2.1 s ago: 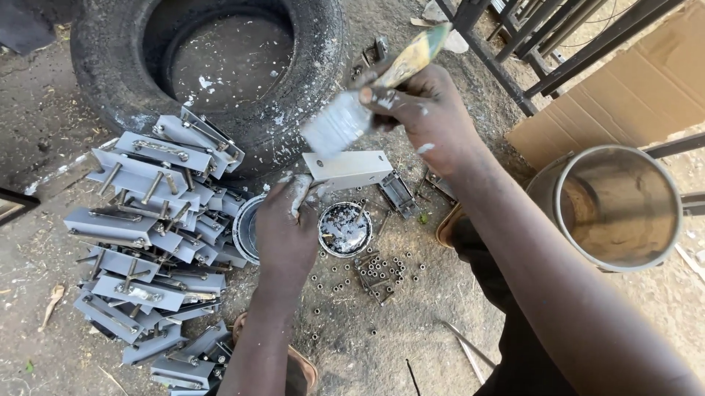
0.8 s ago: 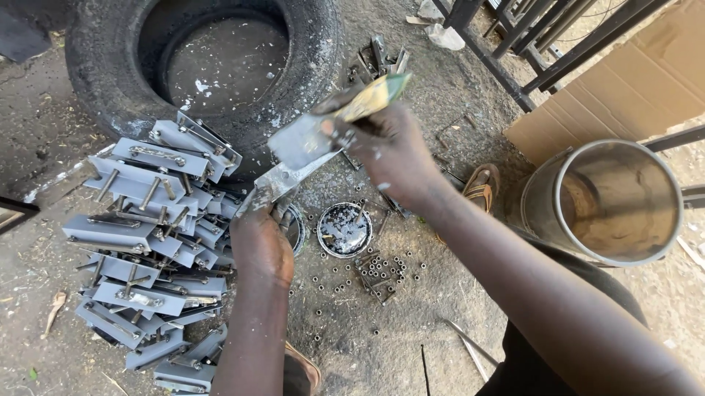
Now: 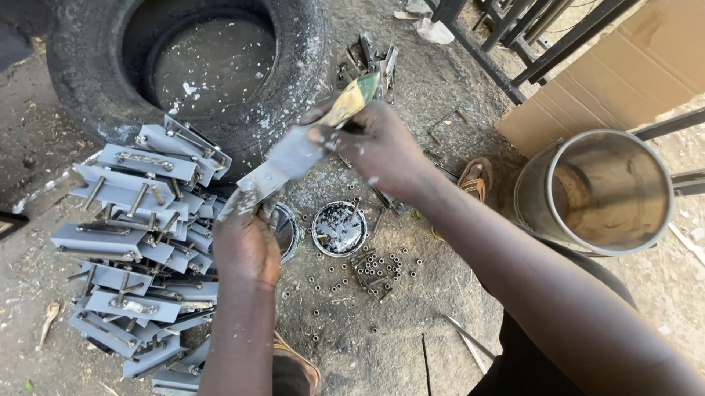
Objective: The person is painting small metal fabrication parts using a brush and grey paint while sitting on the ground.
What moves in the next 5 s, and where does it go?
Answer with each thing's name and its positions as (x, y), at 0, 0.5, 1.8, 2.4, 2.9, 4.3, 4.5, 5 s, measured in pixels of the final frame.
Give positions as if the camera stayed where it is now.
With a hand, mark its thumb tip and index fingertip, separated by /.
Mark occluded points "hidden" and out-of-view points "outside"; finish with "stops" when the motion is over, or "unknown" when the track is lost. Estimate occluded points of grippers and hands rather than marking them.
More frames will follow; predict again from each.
paintbrush with yellow and green handle: (323, 126) (382, 89) (337, 190) (332, 173) (308, 213) (351, 128) (322, 148) (311, 161)
grey angle bracket with holes: (275, 174) (282, 155) (290, 216) (295, 191) (218, 187) (239, 188) (266, 180) (274, 183)
left hand: (251, 203)/(258, 191) (238, 190)/(243, 181) (282, 211)/(299, 225) (274, 218)/(278, 218) (197, 220)/(197, 216) (212, 232)/(199, 212) (234, 224)/(223, 206) (238, 212)/(242, 218)
right hand: (326, 133)/(310, 125) (379, 86)/(375, 83) (348, 190)/(318, 178) (340, 184)/(323, 170) (310, 216)/(316, 211) (369, 117)/(362, 119) (344, 142)/(331, 136) (314, 144)/(316, 153)

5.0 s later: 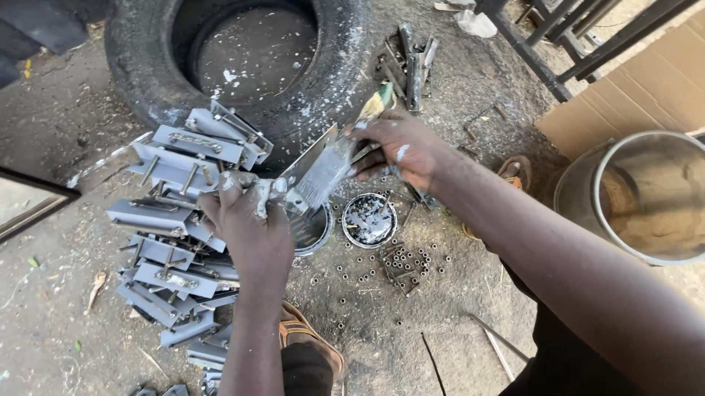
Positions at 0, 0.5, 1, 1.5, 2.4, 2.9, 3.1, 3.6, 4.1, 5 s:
paintbrush with yellow and green handle: (346, 147) (338, 146) (327, 146) (363, 120) (362, 123) (331, 153) (324, 167) (325, 175) (402, 107) (337, 155)
grey angle bracket with holes: (308, 167) (303, 173) (294, 187) (289, 179) (291, 177) (291, 185) (291, 182) (290, 190) (297, 183) (318, 193)
left hand: (272, 194)/(276, 200) (266, 197)/(271, 196) (256, 193)/(261, 206) (238, 199)/(247, 190) (251, 191)/(260, 199) (262, 194)/(268, 199) (255, 199)/(262, 195) (260, 194)/(264, 196) (245, 213)/(244, 194) (257, 194)/(272, 198)
right hand: (350, 129)/(351, 139) (351, 123)/(351, 135) (332, 134)/(337, 131) (374, 105)/(371, 110) (362, 110)/(358, 116) (342, 130)/(335, 145) (333, 142)/(329, 155) (333, 146)/(330, 161) (403, 97)/(402, 101) (346, 161)/(333, 142)

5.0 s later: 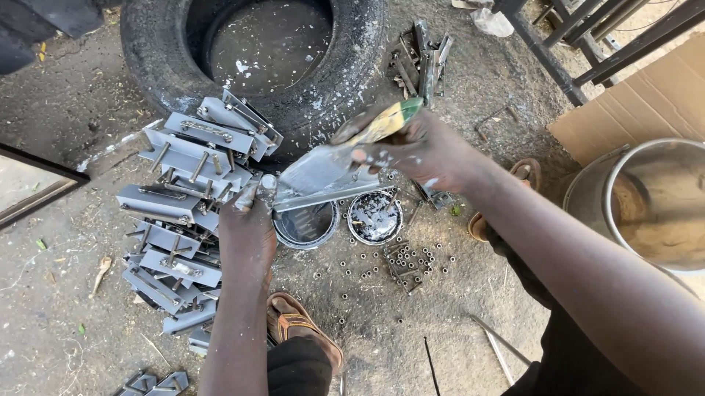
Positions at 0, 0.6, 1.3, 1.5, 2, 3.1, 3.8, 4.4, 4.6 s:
paintbrush with yellow and green handle: (350, 148) (353, 138) (347, 146) (408, 100) (381, 129) (422, 117) (388, 132) (364, 149) (425, 117)
grey angle bracket with holes: (328, 187) (326, 182) (312, 181) (307, 174) (301, 174) (304, 175) (321, 178) (304, 180) (307, 178)
left hand: (267, 185)/(282, 191) (265, 178)/(258, 170) (246, 181)/(231, 170) (242, 181)/(229, 171) (233, 183)/(235, 167) (232, 183)/(234, 171) (261, 185)/(260, 162) (252, 192)/(247, 167) (245, 179)/(248, 173)
right hand: (359, 155)/(346, 136) (360, 141)/(349, 130) (363, 141)/(353, 128) (408, 112)/(397, 96) (401, 131)/(395, 112) (423, 136)/(416, 122) (397, 129)/(388, 126) (375, 132)/(369, 135) (423, 110)/(421, 114)

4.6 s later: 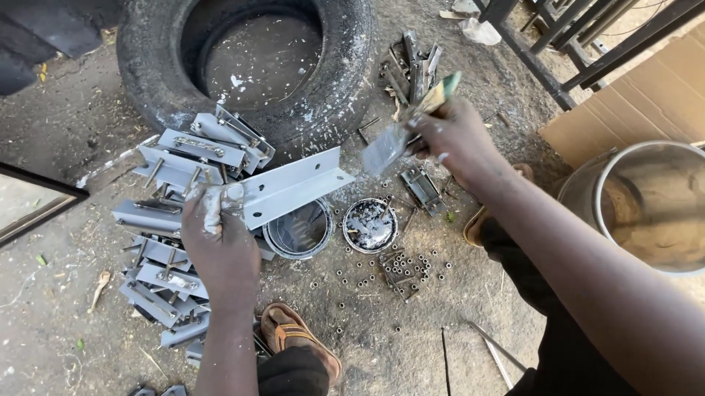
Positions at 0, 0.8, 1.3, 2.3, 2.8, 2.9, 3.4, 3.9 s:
paintbrush with yellow and green handle: (410, 124) (367, 175) (339, 215) (353, 204) (398, 145) (389, 148) (371, 144) (379, 127)
grey angle bracket with holes: (295, 187) (315, 207) (310, 211) (324, 208) (316, 234) (319, 230) (333, 243) (331, 243)
left hand: (233, 190)/(237, 184) (268, 208)/(266, 204) (306, 210)/(313, 224) (306, 220)/(316, 205) (281, 207)/(288, 192) (279, 203)/(284, 189) (288, 205)/(292, 194) (279, 202)/(283, 192)
right hand: (407, 117)/(406, 122) (369, 172)/(359, 166) (343, 218)/(328, 210) (357, 201)/(351, 197) (397, 120)/(396, 129) (403, 129)/(391, 122) (389, 120)/(384, 125) (399, 123)/(399, 117)

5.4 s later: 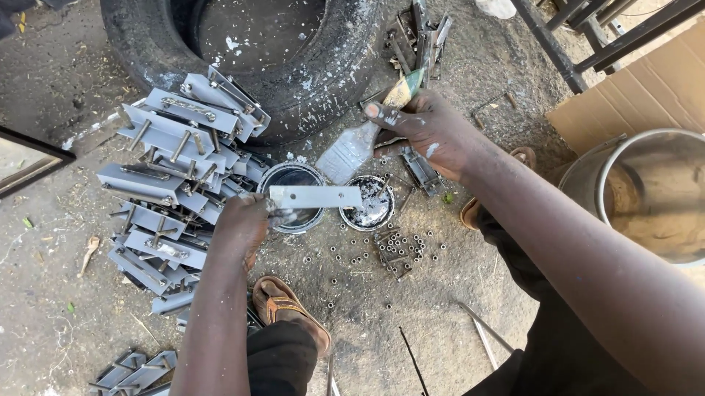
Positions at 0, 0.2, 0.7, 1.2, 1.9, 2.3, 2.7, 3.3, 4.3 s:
paintbrush with yellow and green handle: (372, 124) (353, 138) (412, 134) (364, 201) stops
grey angle bracket with holes: (315, 198) (319, 180) (288, 153) (312, 136) (304, 154) (317, 174) (322, 178) (320, 171) (322, 176)
metal strip with two bolts: (389, 257) (389, 257) (389, 257) (400, 259) (403, 121) (344, 139) (384, 139) (371, 154) (361, 156)
left hand: (274, 207)/(275, 206) (281, 197)/(283, 197) (252, 171)/(256, 171) (279, 167)/(283, 160) (255, 167)/(258, 148) (261, 159)/(272, 142) (264, 151)/(269, 140) (255, 148)/(261, 140) (261, 149)/(265, 143)
right hand: (376, 112)/(372, 113) (363, 122)/(356, 121) (420, 132)/(416, 124) (398, 254)/(403, 259) (436, 120)/(420, 109) (400, 133)/(382, 126) (401, 141)/(382, 129) (392, 157)/(373, 145) (385, 156)/(366, 145)

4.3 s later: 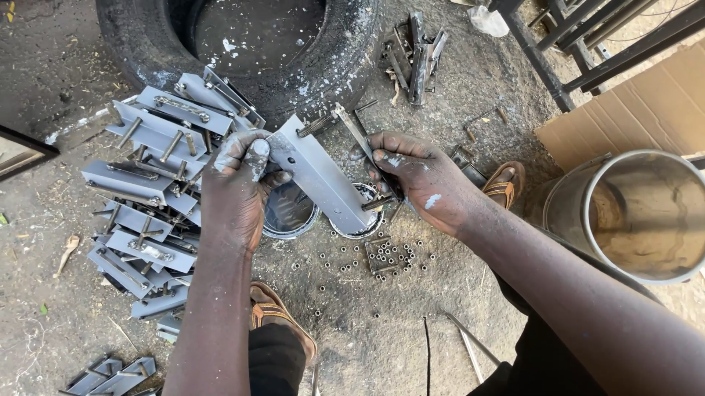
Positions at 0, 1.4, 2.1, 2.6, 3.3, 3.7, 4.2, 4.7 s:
grey angle bracket with holes: (319, 176) (340, 186) (343, 190) (354, 192) (351, 190) (333, 187) (313, 162) (309, 147)
metal strip with two bolts: (367, 152) (358, 179) (357, 178) (366, 175) (348, 171) (332, 174) (310, 149) (301, 133)
left hand: (258, 146)/(264, 140) (289, 154)/(297, 146) (291, 165)/(298, 159) (294, 174)/(298, 169) (300, 181)/(307, 192) (293, 176)/(303, 185) (285, 176)/(297, 182) (270, 172)/(278, 169)
right hand: (384, 158)/(365, 146) (357, 174)/(347, 170) (357, 169)/(354, 165) (363, 173)/(361, 176) (368, 172)/(359, 142) (397, 164)/(394, 154) (390, 248)/(389, 251) (384, 255)/(385, 258)

